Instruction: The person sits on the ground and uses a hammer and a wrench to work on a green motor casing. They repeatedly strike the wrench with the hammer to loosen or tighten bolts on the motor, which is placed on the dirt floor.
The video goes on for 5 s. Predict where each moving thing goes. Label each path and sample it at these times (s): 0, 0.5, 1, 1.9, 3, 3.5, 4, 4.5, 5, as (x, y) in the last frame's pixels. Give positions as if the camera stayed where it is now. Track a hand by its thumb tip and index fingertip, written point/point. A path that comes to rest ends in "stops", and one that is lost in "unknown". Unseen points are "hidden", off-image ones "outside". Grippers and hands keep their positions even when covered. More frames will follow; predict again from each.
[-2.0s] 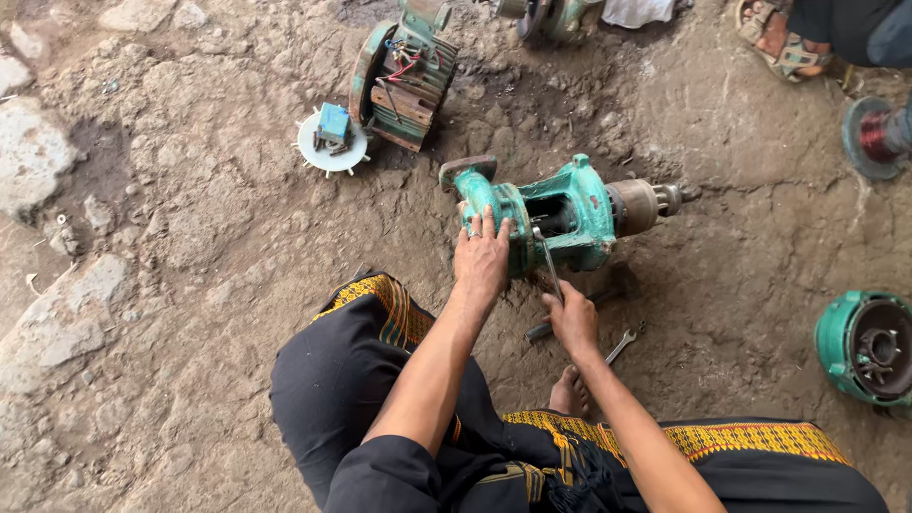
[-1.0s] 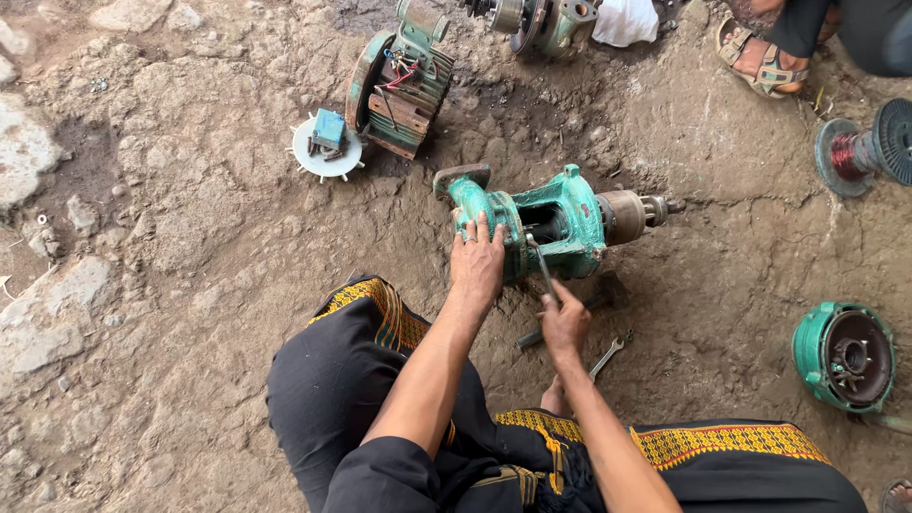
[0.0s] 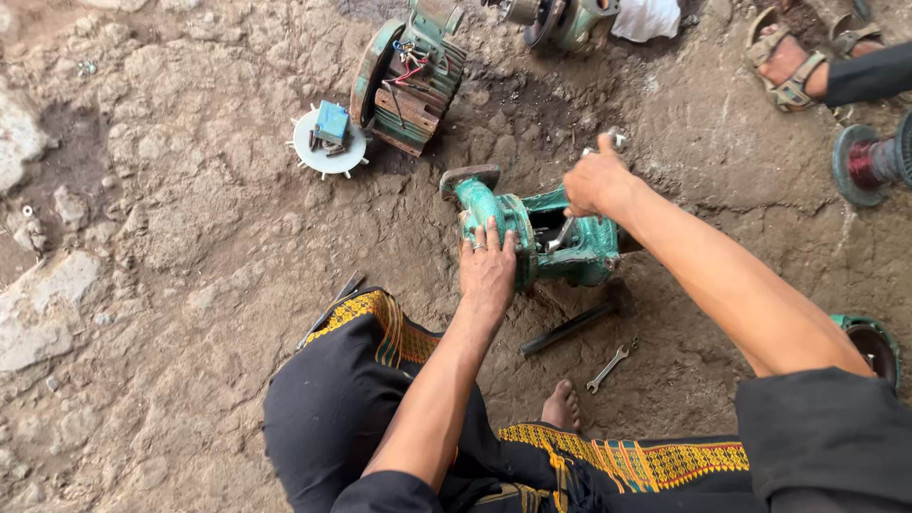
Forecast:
long silver ring wrench: (584, 194) (551, 190) (582, 254) (559, 277) (589, 279) (618, 212) (567, 190) (554, 194) (556, 284)
right hand: (572, 213)/(589, 198) (543, 206)/(555, 186) (582, 268)/(581, 260) (570, 309)/(571, 291) (583, 296)/(583, 280) (610, 219)/(612, 222) (563, 200)/(571, 185) (550, 193)/(550, 182) (559, 309)/(566, 297)

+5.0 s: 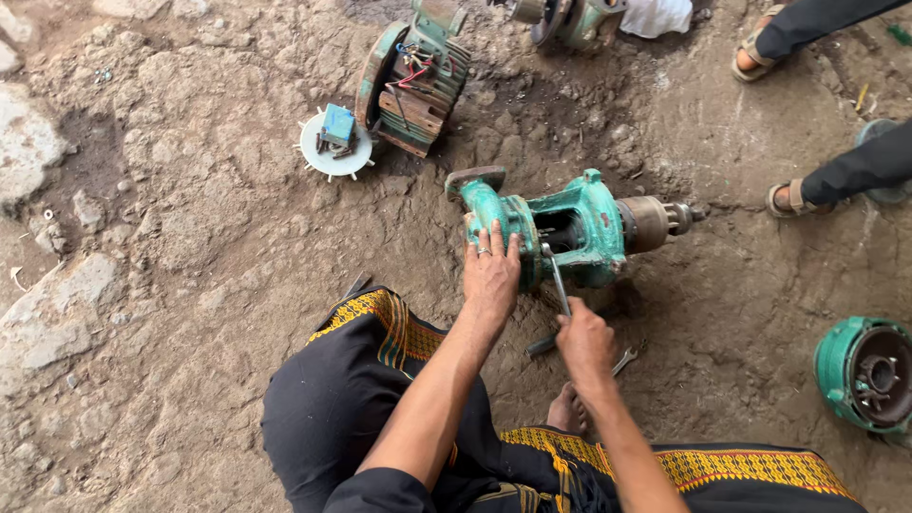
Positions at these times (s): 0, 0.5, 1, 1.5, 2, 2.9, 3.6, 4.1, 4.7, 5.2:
long silver ring wrench: (561, 291) (591, 280) (613, 224) (571, 195) (553, 191) (550, 282) (639, 320) stops
left hand: (502, 275)/(511, 231) (503, 262)/(511, 229) (506, 263)/(509, 231) (506, 266)/(511, 232) (502, 267)/(508, 231) (497, 265)/(505, 229) (520, 249)/(517, 223) (491, 228)/(487, 213) (482, 232)/(481, 237) (494, 237)/(490, 238)
right hand: (564, 317)/(571, 304) (581, 294)/(585, 285) (610, 228)/(605, 230) (575, 205)/(563, 209) (553, 204)/(549, 202) (546, 301)/(552, 282) (649, 353)/(642, 324) (662, 357)/(649, 327) stops

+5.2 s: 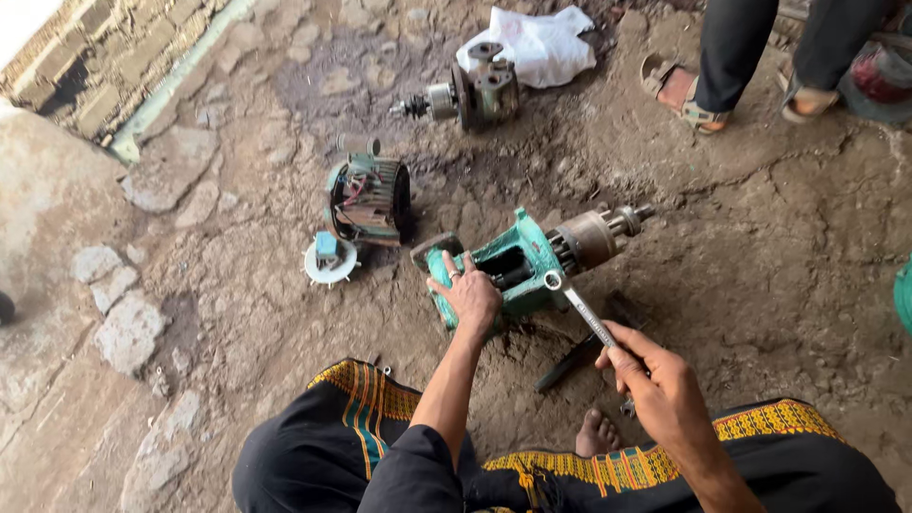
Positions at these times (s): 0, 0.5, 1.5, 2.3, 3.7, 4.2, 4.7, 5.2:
long silver ring wrench: (593, 323) (591, 323) (588, 320) (603, 289) (565, 320) (559, 320) (561, 317) (568, 318)
left hand: (485, 292)/(485, 293) (470, 259)/(466, 246) (467, 246)/(463, 250) (346, 83)/(356, 82) (460, 257)/(450, 241) (454, 250)/(452, 247) stops
right hand: (613, 353)/(601, 327) (610, 350)/(598, 325) (608, 349)/(597, 321) (621, 321)/(607, 294) (587, 352)/(570, 326) (578, 350)/(567, 319) (581, 348)/(566, 317) (584, 341)/(573, 314)

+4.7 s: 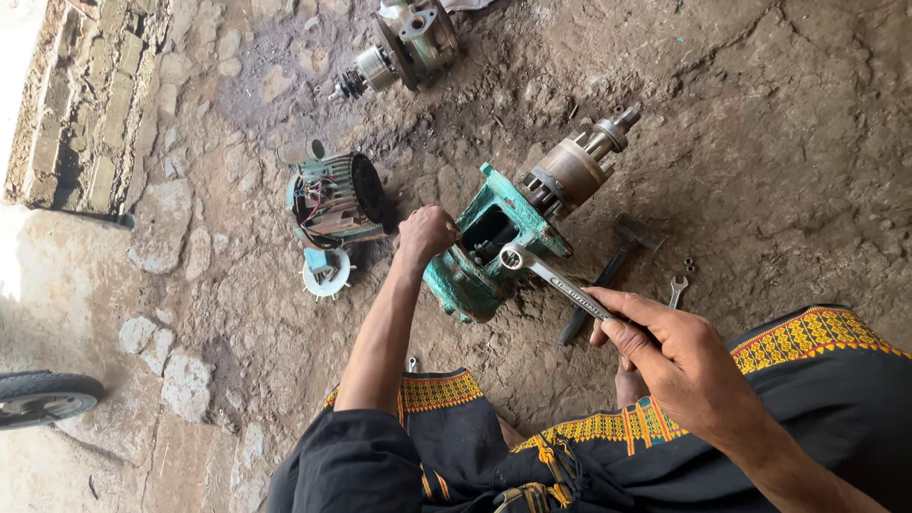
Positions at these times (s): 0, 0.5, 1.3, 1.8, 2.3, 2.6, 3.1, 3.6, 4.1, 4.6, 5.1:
long silver ring wrench: (579, 298) (586, 299) (585, 294) (590, 286) (594, 281) (592, 289) (590, 285) (592, 284) (593, 285) (597, 279) (592, 285)
left hand: (456, 237)/(453, 230) (457, 234)/(456, 232) (474, 243)/(465, 240) (461, 237)/(457, 234) (483, 238)/(453, 230) (471, 237)/(469, 229) (457, 234)/(454, 233) (461, 236)/(454, 232) (456, 240)/(454, 240) (456, 234)/(450, 231) (459, 243)/(453, 242)
right hand: (612, 329)/(586, 294) (612, 323)/(592, 290) (615, 321)/(594, 286) (622, 318)/(597, 293) (624, 312)/(605, 283) (621, 316)/(595, 289) (620, 314)/(599, 287) (618, 313)/(596, 284) (626, 317)/(601, 287) stops

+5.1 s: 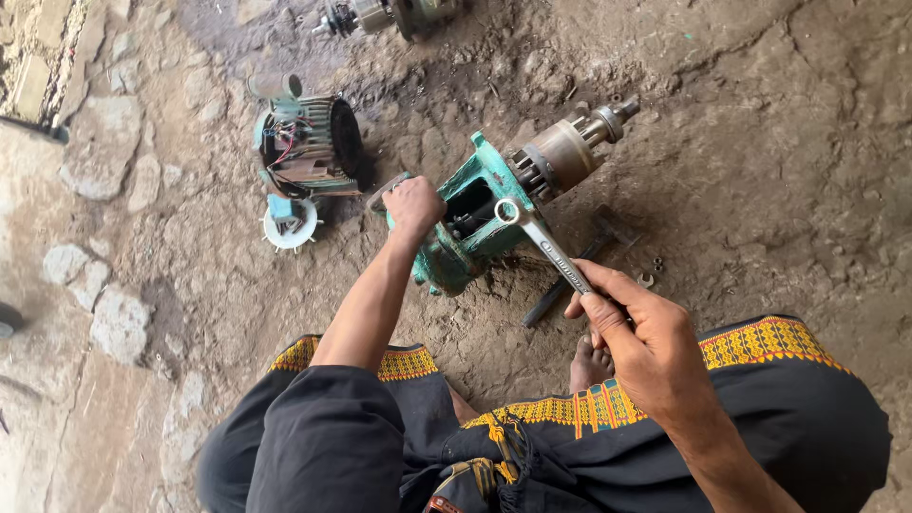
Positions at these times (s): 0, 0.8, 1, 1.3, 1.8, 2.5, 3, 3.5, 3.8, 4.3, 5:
long silver ring wrench: (563, 265) (579, 261) (579, 261) (579, 256) (573, 268) (510, 194) (462, 166) (496, 238) (509, 225) (493, 171) (471, 150)
left hand: (431, 202)/(426, 199) (438, 199)/(435, 195) (438, 200)/(433, 199) (438, 198)/(438, 196) (437, 211)/(419, 200) (440, 242)/(419, 221) (433, 236)/(412, 218) (437, 238)/(415, 218) (437, 238)/(415, 217) stops
right hand: (588, 300)/(568, 268) (598, 293)/(581, 265) (600, 296)/(585, 265) (597, 290)/(585, 260) (592, 301)/(580, 272) (512, 188)/(501, 190) (458, 172)/(466, 176) (506, 262)/(506, 240) (519, 245)/(513, 222) (492, 169)/(497, 161) (468, 159)/(469, 149)

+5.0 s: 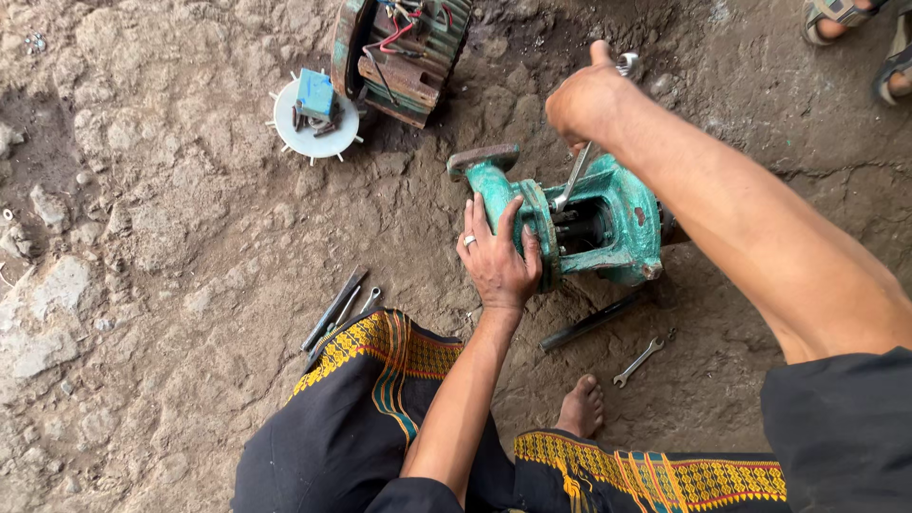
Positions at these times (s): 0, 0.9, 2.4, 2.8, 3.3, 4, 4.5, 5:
long silver ring wrench: (590, 140) (568, 255) (616, 160) (578, 139) (561, 141) (560, 140) (566, 144) (561, 137)
right hand: (583, 148)/(586, 135) (572, 292)/(585, 256) (606, 163)/(646, 156) (568, 140)/(595, 119) (550, 148)/(574, 126) (554, 140)/(565, 121) (557, 147)/(574, 126) (551, 141)/(563, 118)

